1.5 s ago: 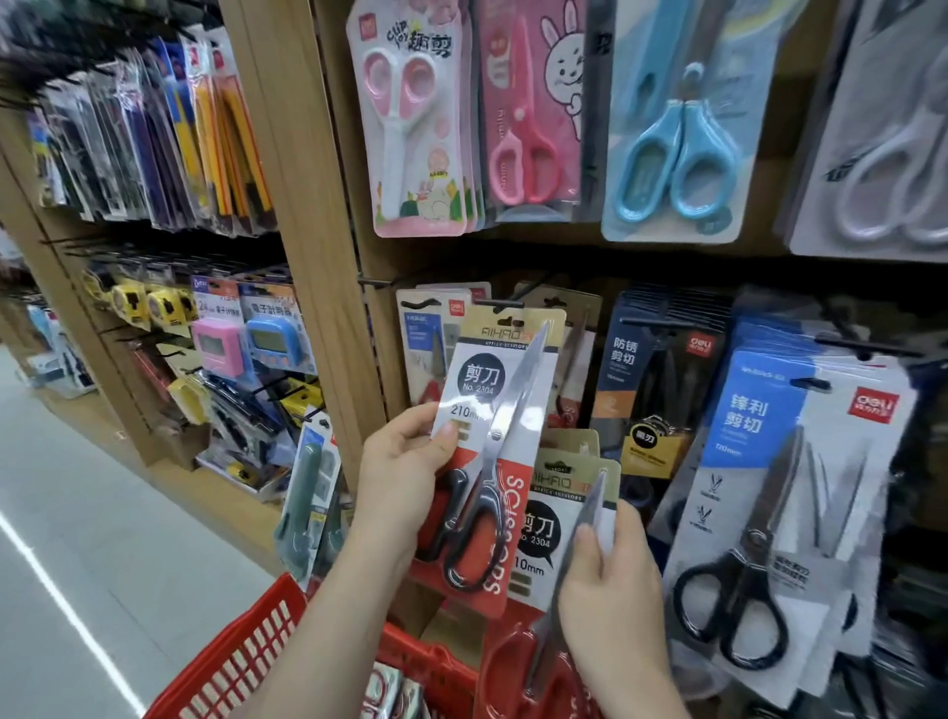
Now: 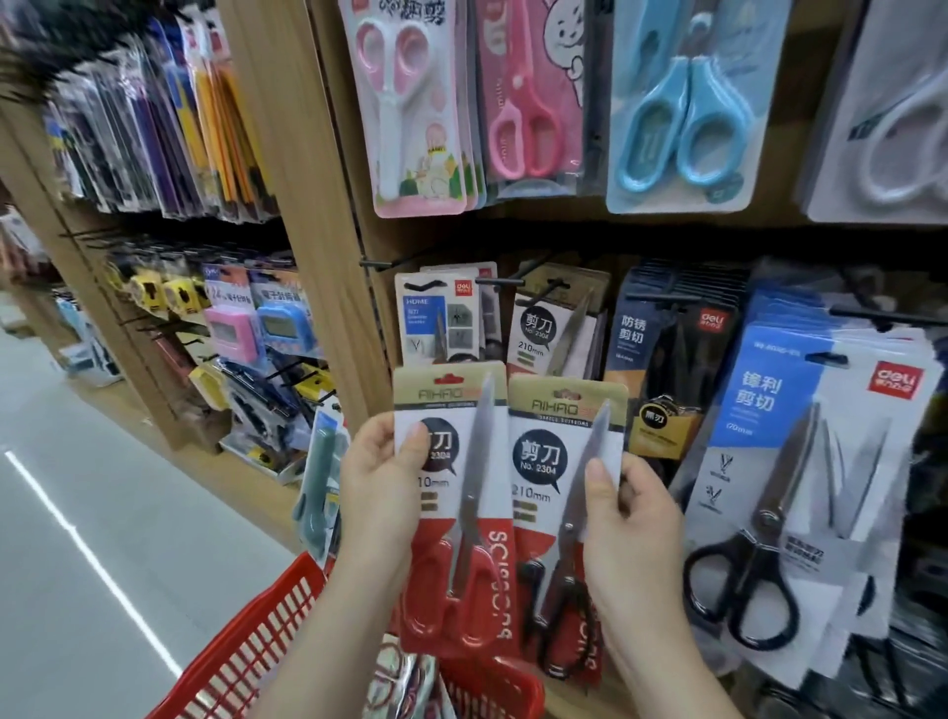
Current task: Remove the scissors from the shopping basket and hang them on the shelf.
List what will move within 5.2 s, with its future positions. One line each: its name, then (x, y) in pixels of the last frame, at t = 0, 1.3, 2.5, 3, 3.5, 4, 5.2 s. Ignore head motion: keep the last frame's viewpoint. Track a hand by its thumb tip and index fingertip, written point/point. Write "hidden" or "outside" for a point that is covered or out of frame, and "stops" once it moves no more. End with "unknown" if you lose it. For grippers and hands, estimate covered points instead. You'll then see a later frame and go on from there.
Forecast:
black-handled AIHAO scissors pack: (560, 519) (607, 514) (521, 439) (526, 431) (530, 426) (554, 367) hidden
red-handled AIHAO scissors pack: (453, 507) (552, 359) hidden hidden hidden hidden hidden
left hand: (421, 425)/(430, 421) (501, 339)/(506, 322) (482, 370)/(491, 341) (493, 346)/(505, 344) (490, 347)/(500, 346) (522, 327)/(494, 298) outside
right hand: (600, 456)/(575, 474) (648, 458)/(637, 437) (547, 473)/(529, 439) (552, 455)/(539, 436) (552, 438)/(536, 428) (545, 475)/(561, 400) outside

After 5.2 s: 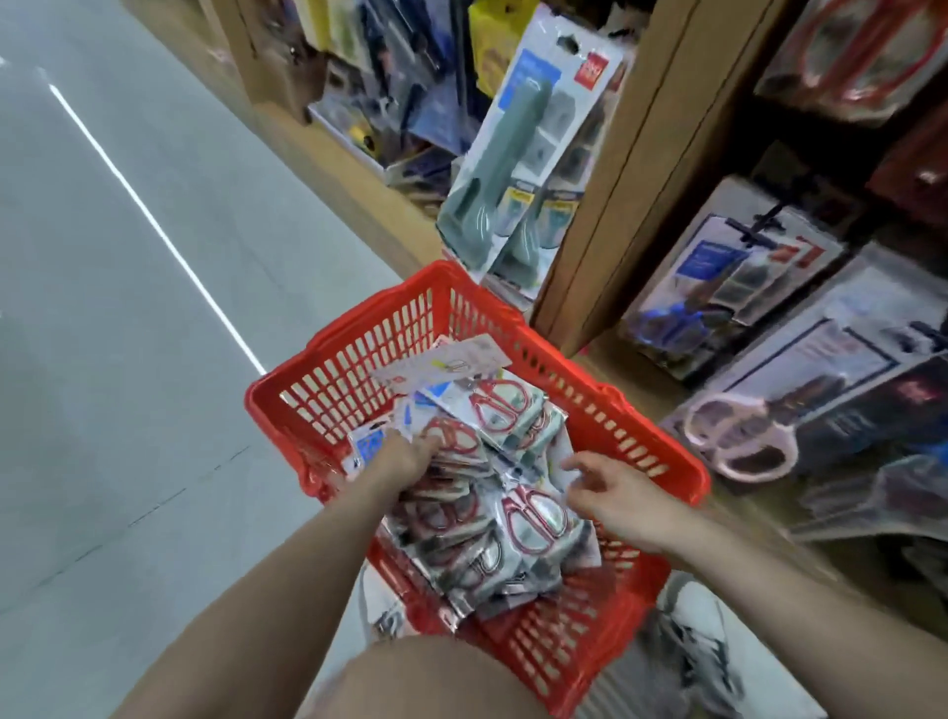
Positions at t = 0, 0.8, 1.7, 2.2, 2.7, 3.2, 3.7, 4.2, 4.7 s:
red-handled Deli scissors pack: (444, 430) (456, 477) hidden hidden hidden hidden outside hidden hidden
red-handled Deli scissors pack: hidden hidden (918, 558) outside outside outside outside outside outside
left hand: (442, 432)/(394, 434) (448, 504)/(452, 500) outside (931, 57)/(925, 52) (787, 151)/(769, 162) outside outside outside outside
right hand: (562, 499)/(554, 474) (503, 460)/(494, 500) outside outside outside outside outside outside outside

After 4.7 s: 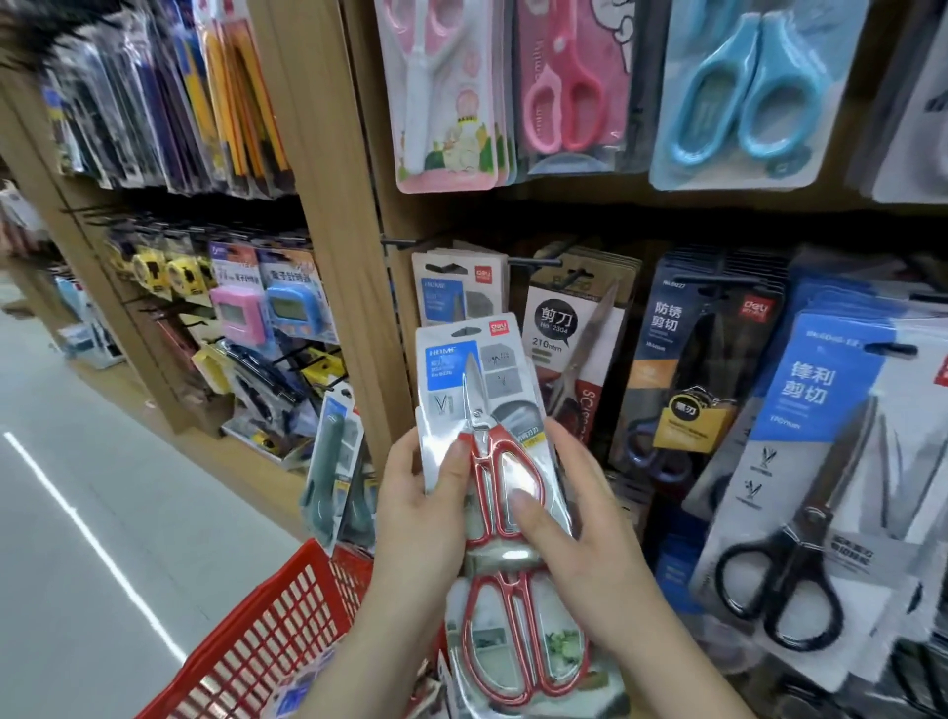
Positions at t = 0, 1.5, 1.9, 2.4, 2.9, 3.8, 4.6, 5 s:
red-handled Deli scissors pack: (486, 442) (416, 357) (439, 346) (461, 285) (461, 285) (461, 285) hidden hidden
red-handled Deli scissors pack: (526, 615) (545, 491) (539, 486) (552, 478) (484, 472) (446, 415) (448, 377) (450, 336)
red-handled Deli scissors pack: hidden hidden hidden hidden hidden (286, 493) (282, 493) (343, 470)
left hand: (463, 433)/(458, 415) (399, 392)/(406, 375) (421, 359)/(395, 320) (440, 368)/(439, 344) (439, 433)/(437, 415) (247, 450)/(269, 456) (242, 452)/(265, 458) (299, 437)/(320, 441)
right hand: (506, 484)/(535, 405) (534, 476)/(562, 423) (526, 468)/(561, 416) (539, 455)/(580, 398) (535, 443)/(566, 375) (476, 396)/(466, 389) (475, 361)/(469, 358) (458, 369)/(504, 324)

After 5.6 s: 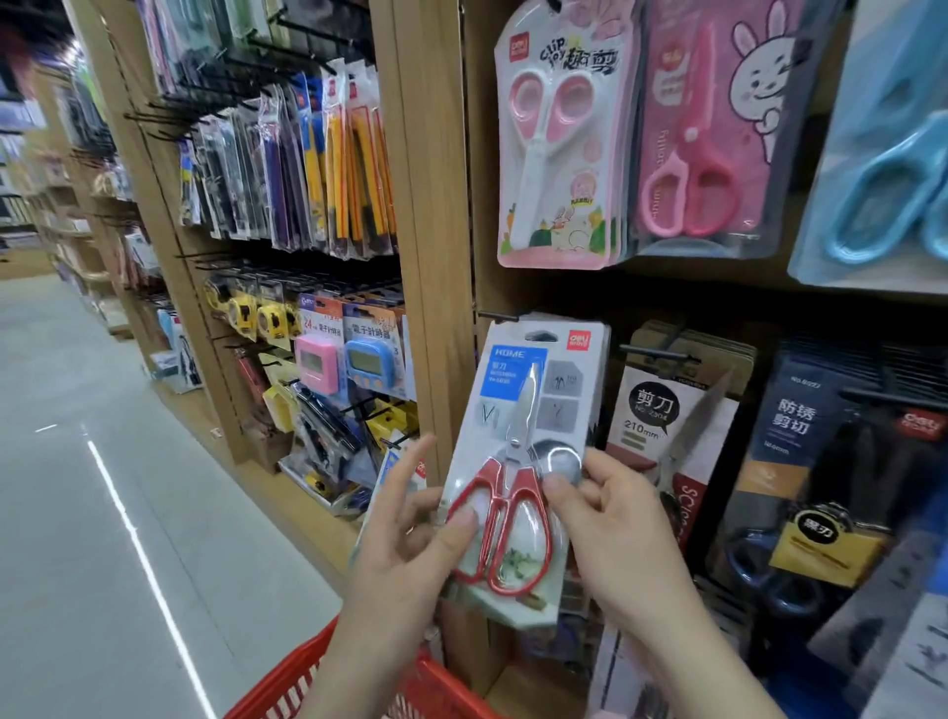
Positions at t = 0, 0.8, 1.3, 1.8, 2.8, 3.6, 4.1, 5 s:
red-handled Deli scissors pack: (521, 467) (546, 430) (564, 409) (560, 401) stops
red-handled Deli scissors pack: hidden hidden hidden hidden hidden outside (362, 581) hidden
red-handled Deli scissors pack: hidden hidden hidden hidden outside outside (494, 645) (452, 581)
red-handled Deli scissors pack: hidden hidden hidden hidden outside outside (296, 649) (380, 668)
left hand: (486, 500)/(443, 437) (474, 574)/(477, 485) (447, 579)/(472, 539) outside/(388, 716) outside outside (288, 703)/(290, 618) (302, 571)/(300, 547)
right hand: (549, 476)/(529, 479) (568, 446)/(560, 457) (574, 480)/(574, 511) outside outside outside (539, 690)/(529, 613) (449, 683)/(438, 712)

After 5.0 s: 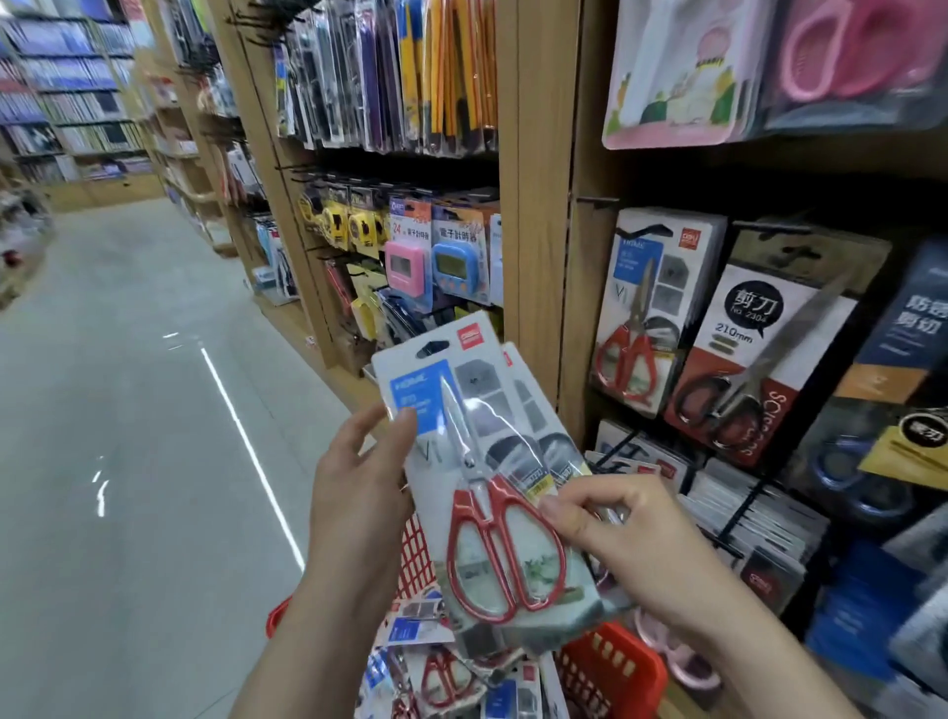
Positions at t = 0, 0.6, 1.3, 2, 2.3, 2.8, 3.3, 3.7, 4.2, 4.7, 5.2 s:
red-handled Deli scissors pack: hidden hidden hidden (547, 335) (567, 347) (633, 389) (612, 349) (619, 335) (642, 284) (642, 284) hidden
red-handled Deli scissors pack: (541, 430) (560, 443) (530, 440) (513, 417) (528, 446) (566, 478) (490, 427) (498, 433) (532, 446) (613, 387) (611, 326)
red-handled Deli scissors pack: (477, 489) (465, 543) (521, 622) (532, 624) (554, 641) (484, 504) (428, 393) (430, 400) (511, 590) (498, 495) (489, 483)
left hand: (414, 411)/(409, 396) (418, 437)/(410, 399) (496, 424)/(509, 447) (472, 413)/(518, 437) (506, 422)/(536, 454) (524, 434)/(557, 493) (469, 409)/(486, 446) (473, 412)/(495, 426) (512, 409)/(532, 437) (486, 412)/(496, 424) (485, 424)/(486, 430)
right hand: (536, 503)/(524, 527) (592, 503)/(607, 421) (605, 458)/(605, 457) (529, 516)/(528, 471) (566, 474)/(554, 427) (635, 422)/(603, 419) (659, 297)/(626, 311) (667, 302)/(640, 313) (615, 370)/(596, 363) (656, 333)/(645, 330) (656, 274)/(648, 270)

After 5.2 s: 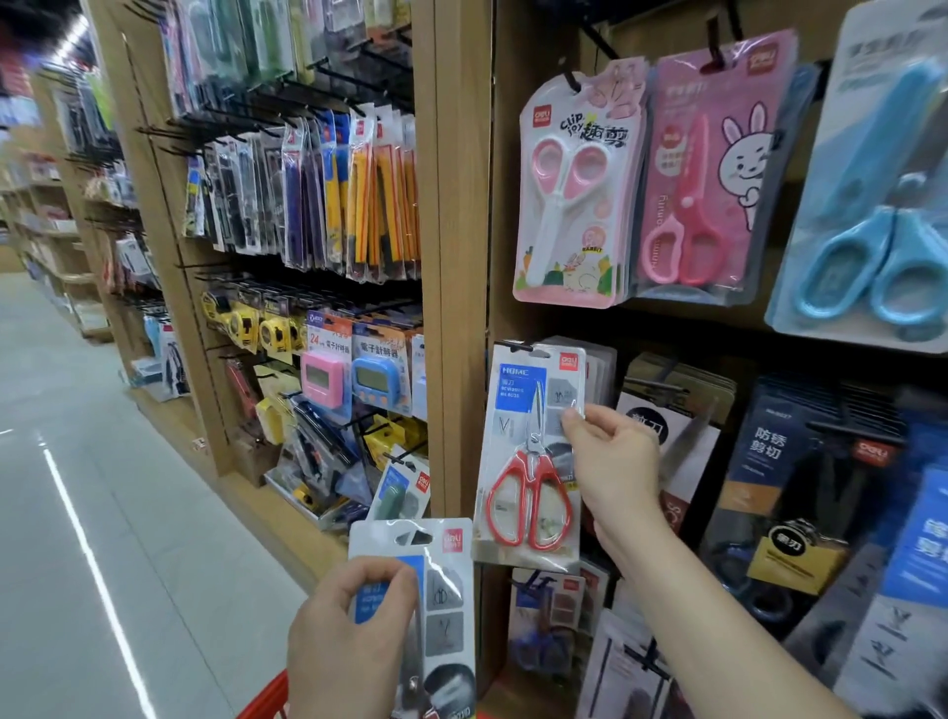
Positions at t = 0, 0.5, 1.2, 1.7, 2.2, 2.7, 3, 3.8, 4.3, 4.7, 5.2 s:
red-handled Deli scissors pack: (532, 455) (530, 456) (574, 356) (574, 356) (574, 356) (574, 356) (574, 356) hidden hidden hidden hidden
red-handled Deli scissors pack: (422, 645) (431, 641) (469, 627) (525, 496) (505, 487) (460, 495) (488, 500) (519, 470) (556, 418) stops
left hand: (416, 570)/(418, 582) (421, 571)/(423, 584) (420, 556)/(459, 544) (507, 601)/(495, 521) (484, 598)/(480, 524) (442, 615)/(443, 535) (471, 614)/(465, 529) (534, 550)/(519, 478) (571, 460)/(567, 386) (520, 493)/(528, 444) outside
right hand: (566, 407)/(560, 407) (560, 414)/(553, 415) (500, 588)/(487, 623) (563, 463)/(542, 472) (542, 457)/(532, 443) (510, 487)/(495, 478) (531, 486)/(517, 477) (555, 468)/(543, 460) (580, 471)/(597, 429) (569, 490)/(561, 469) outside

